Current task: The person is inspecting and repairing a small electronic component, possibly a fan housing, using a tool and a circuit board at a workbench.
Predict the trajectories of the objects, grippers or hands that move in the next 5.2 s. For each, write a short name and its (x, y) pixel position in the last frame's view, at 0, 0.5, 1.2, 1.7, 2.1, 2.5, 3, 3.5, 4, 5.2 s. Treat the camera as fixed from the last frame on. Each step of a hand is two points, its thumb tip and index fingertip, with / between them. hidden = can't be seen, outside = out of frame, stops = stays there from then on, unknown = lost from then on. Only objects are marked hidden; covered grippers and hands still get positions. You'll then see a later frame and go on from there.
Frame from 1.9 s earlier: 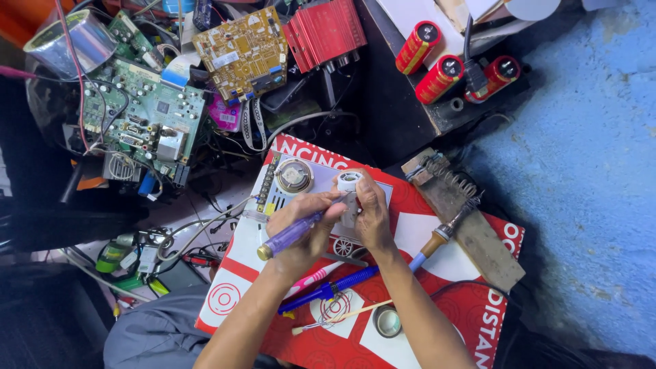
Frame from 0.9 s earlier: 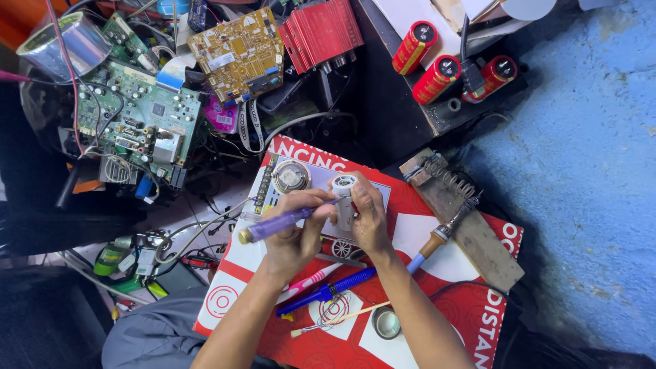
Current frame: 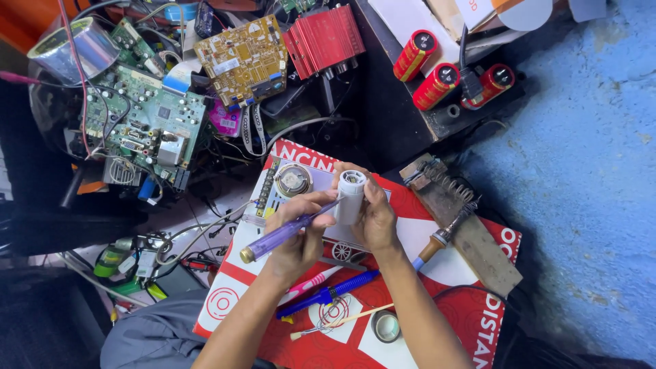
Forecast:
purple-handled screwdriver: (289, 230) (298, 235) (288, 218) (306, 228) (263, 211) (303, 185) (304, 175) (312, 175) (341, 230) (335, 271)
white cylindrical housing: (348, 204) (353, 208) (349, 209) (348, 209) (349, 211) (334, 202) (339, 204) (357, 188) (379, 178) (348, 198)
white round end cap: (353, 180) (353, 182) (351, 184) (350, 184) (350, 185) (332, 193) (319, 194) (356, 171) (397, 160) (326, 177)
left hand: (331, 217)/(320, 212) (341, 220)/(327, 213) (336, 207)/(327, 203) (352, 212)/(342, 205) (293, 195)/(297, 194) (338, 205)/(327, 179) (325, 196)/(327, 178) (306, 188)/(311, 176) (338, 239)/(334, 231) (320, 175)/(333, 158)
right hand: (369, 183)/(343, 164) (368, 185)/(344, 173) (365, 188)/(338, 185) (359, 183)/(333, 185) (364, 186)/(333, 180) (336, 209)/(329, 169) (314, 211)/(343, 190) (338, 189)/(369, 169) (381, 185)/(406, 153) (356, 208)/(341, 167)

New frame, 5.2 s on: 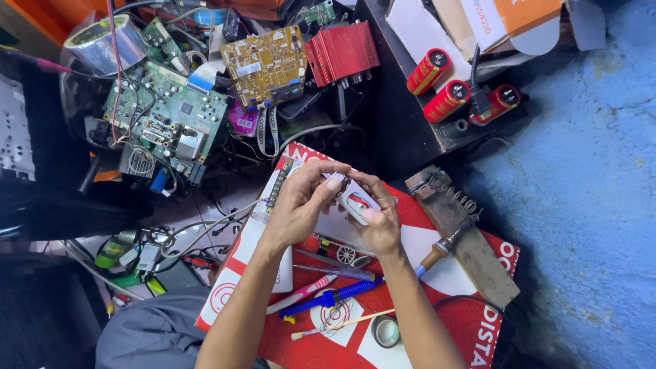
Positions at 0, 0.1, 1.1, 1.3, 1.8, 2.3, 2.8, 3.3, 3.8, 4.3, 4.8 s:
white cylindrical housing: (358, 202) (357, 202) (354, 188) (350, 186) (352, 189) (357, 192) (373, 196) (369, 196) (365, 204) (363, 217) (357, 205)
white round end cap: (338, 180) (338, 180) (362, 162) (361, 165) (356, 164) (358, 164) (369, 166) (365, 166) (360, 171) (339, 189) (331, 193)
left hand: (335, 178)/(347, 163) (336, 177)/(347, 162) (354, 194)/(338, 184) (340, 185)/(339, 180) (341, 182)/(348, 173) (362, 200)/(353, 172) (386, 216)/(368, 176) (370, 203)/(366, 184) (367, 208)/(360, 191) (346, 191)/(354, 170) (337, 187)/(346, 186)
right hand: (365, 213)/(352, 173) (363, 217)/(351, 172) (331, 218)/(369, 176) (333, 208)/(367, 181) (352, 199)/(361, 175) (370, 191)/(368, 172) (392, 179)/(378, 174) (390, 180)/(374, 173) (382, 188)/(362, 183) (375, 201)/(356, 187) (351, 224)/(354, 186)

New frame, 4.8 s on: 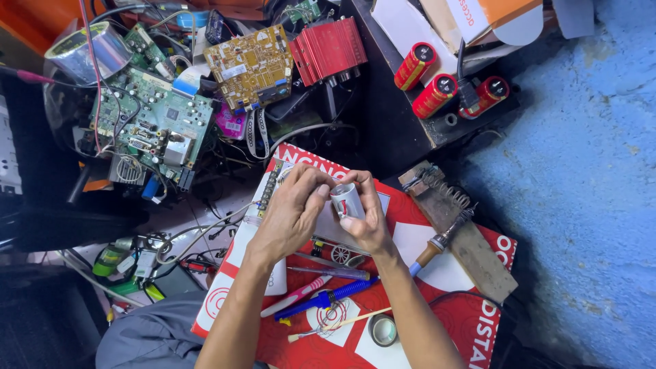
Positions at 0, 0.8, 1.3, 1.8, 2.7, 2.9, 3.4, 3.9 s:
white round end cap: (318, 192) (304, 199) (301, 196) (299, 199) hidden hidden (303, 210) (303, 210)
left hand: (324, 186)/(334, 185) (328, 193)/(328, 202) (323, 189)/(324, 196) (329, 193)/(324, 201) (324, 205)/(314, 213) (325, 207)/(320, 214) (330, 208)/(325, 209) (331, 207)/(331, 204)
right hand: (342, 222)/(345, 184) (348, 221)/(332, 174) (348, 215)/(332, 180) (341, 215)/(330, 183) (331, 218)/(321, 192) (330, 220)/(325, 194) (342, 209)/(328, 185) (355, 189)/(339, 193)

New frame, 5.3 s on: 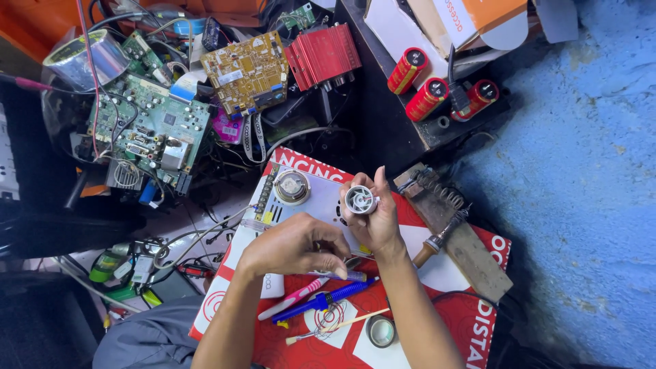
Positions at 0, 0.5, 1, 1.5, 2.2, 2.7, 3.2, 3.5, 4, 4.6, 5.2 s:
white cylindrical housing: (360, 200) (349, 195) (343, 186) (343, 184) (350, 185) (354, 186) (354, 185) stops
left hand: (349, 275)/(346, 265) (338, 204)/(343, 196) (327, 191)/(328, 184) (327, 191)/(327, 185) (350, 203)/(335, 175) (354, 205)/(344, 189) (353, 201)/(349, 192) (351, 200)/(350, 190) (351, 199)/(346, 185) (343, 196)/(344, 185) (333, 190)/(338, 183)
right hand: (383, 169)/(353, 188) (371, 176)/(343, 180) (336, 200)/(342, 173) (337, 195)/(358, 170) (371, 180)/(355, 181) (376, 177)/(353, 179) (375, 177)/(351, 178) (373, 177)/(349, 179) (372, 178)/(359, 176) (369, 182)/(364, 175) (355, 187)/(362, 180)

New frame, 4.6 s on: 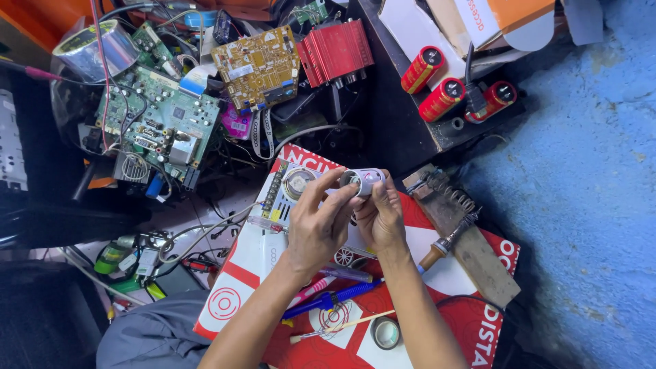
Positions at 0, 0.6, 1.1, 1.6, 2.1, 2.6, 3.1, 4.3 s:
white cylindrical housing: (364, 182) (361, 180) (361, 180) (361, 180) (360, 183) (361, 183) (359, 182) (356, 196)
left hand: (354, 195)/(356, 184) (343, 188)/(349, 181) (347, 192)/(340, 172) (352, 195)/(342, 176) (362, 201)/(345, 184) (359, 198)/(355, 189) (351, 197)/(350, 187) (367, 212)/(353, 209)
right hand: (379, 181)/(374, 174) (365, 186)/(372, 179) (361, 187)/(358, 185) (374, 183)/(365, 178) (377, 186)/(365, 176) (379, 183)/(369, 178) (371, 184)/(366, 179) (374, 188)/(350, 187)

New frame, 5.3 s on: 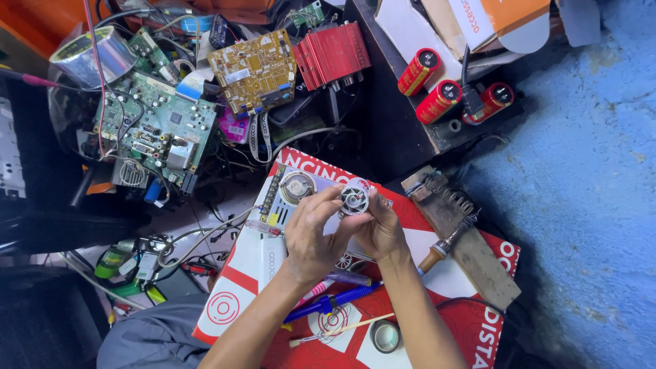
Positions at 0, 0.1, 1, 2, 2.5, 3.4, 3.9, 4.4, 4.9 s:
white cylindrical housing: (355, 197) (357, 198) (366, 189) (352, 179) (353, 182) (354, 185) stops
left hand: (366, 212)/(341, 202) (369, 215)/(346, 208) (343, 200)/(348, 191) (334, 183)/(338, 176) (334, 185)/(339, 176) (337, 186)/(341, 175) (335, 188)/(344, 182) stops
right hand: (371, 184)/(355, 195) (374, 188)/(354, 192) (358, 202)/(372, 188) (343, 189)/(359, 178) (342, 190)/(355, 179) (341, 196)/(355, 190) (340, 196)/(363, 187) (343, 198)/(357, 192) (342, 198)/(362, 187)

